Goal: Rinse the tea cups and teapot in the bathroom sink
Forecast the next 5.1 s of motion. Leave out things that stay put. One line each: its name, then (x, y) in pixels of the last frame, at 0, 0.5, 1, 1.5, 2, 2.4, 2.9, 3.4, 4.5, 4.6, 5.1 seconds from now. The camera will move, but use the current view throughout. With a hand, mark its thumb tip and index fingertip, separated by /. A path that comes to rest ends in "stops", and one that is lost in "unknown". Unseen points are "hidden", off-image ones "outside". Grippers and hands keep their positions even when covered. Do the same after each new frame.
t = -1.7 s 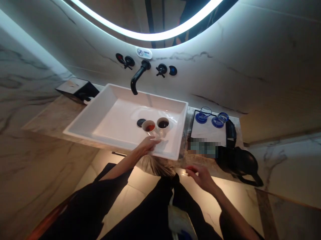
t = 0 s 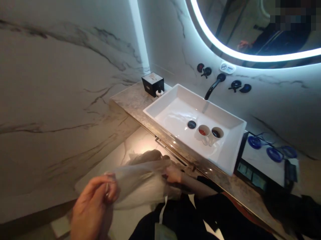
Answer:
white cup with amber tea: (204, 132) (204, 132) (197, 121) (189, 107) (196, 107) (194, 107) (193, 103) stops
white cup with dark tea: (217, 135) (217, 135) (217, 135) (217, 135) (217, 135) (217, 135) (217, 135) (217, 135) (191, 115) (187, 113) (189, 109)
grey slipper-shaped strainer: hidden (175, 129) (174, 111) (177, 109) (171, 106) (170, 105) (167, 108) (169, 106) (177, 108) (175, 108) (174, 108)
translucent plastic bag: (140, 181) (168, 140) stops
left hand: (114, 181)/(108, 180) (169, 153)/(161, 137) (167, 114)/(165, 119) (174, 110)/(172, 106) (165, 107)/(164, 104) (165, 106)/(162, 104) (162, 111)/(159, 105) (165, 108)/(162, 105) (173, 110)/(172, 106) stops

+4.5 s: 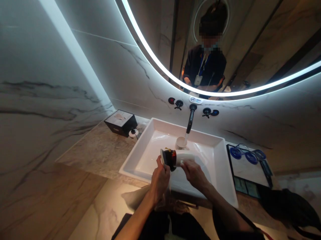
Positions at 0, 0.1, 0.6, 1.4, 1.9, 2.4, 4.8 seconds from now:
white cup with dark tea: (184, 158) (179, 157) (180, 154) (187, 139) (181, 147) (175, 149) (193, 141)
grey slipper-shaped strainer: (169, 159) (166, 159) (164, 160) (168, 158) (168, 157) (164, 159) (141, 158)
left hand: (165, 165)/(161, 157) (164, 165)/(160, 157) (162, 165)/(159, 157) (164, 163)/(159, 156) (166, 161)/(160, 153) (163, 163)/(158, 155) (137, 167)/(136, 169)
right hand: (183, 165)/(184, 170) (177, 167)/(177, 171) (181, 166)/(181, 169) (195, 141)/(195, 148) (187, 153)/(188, 159) (182, 164)/(182, 167) (200, 143)/(199, 150)

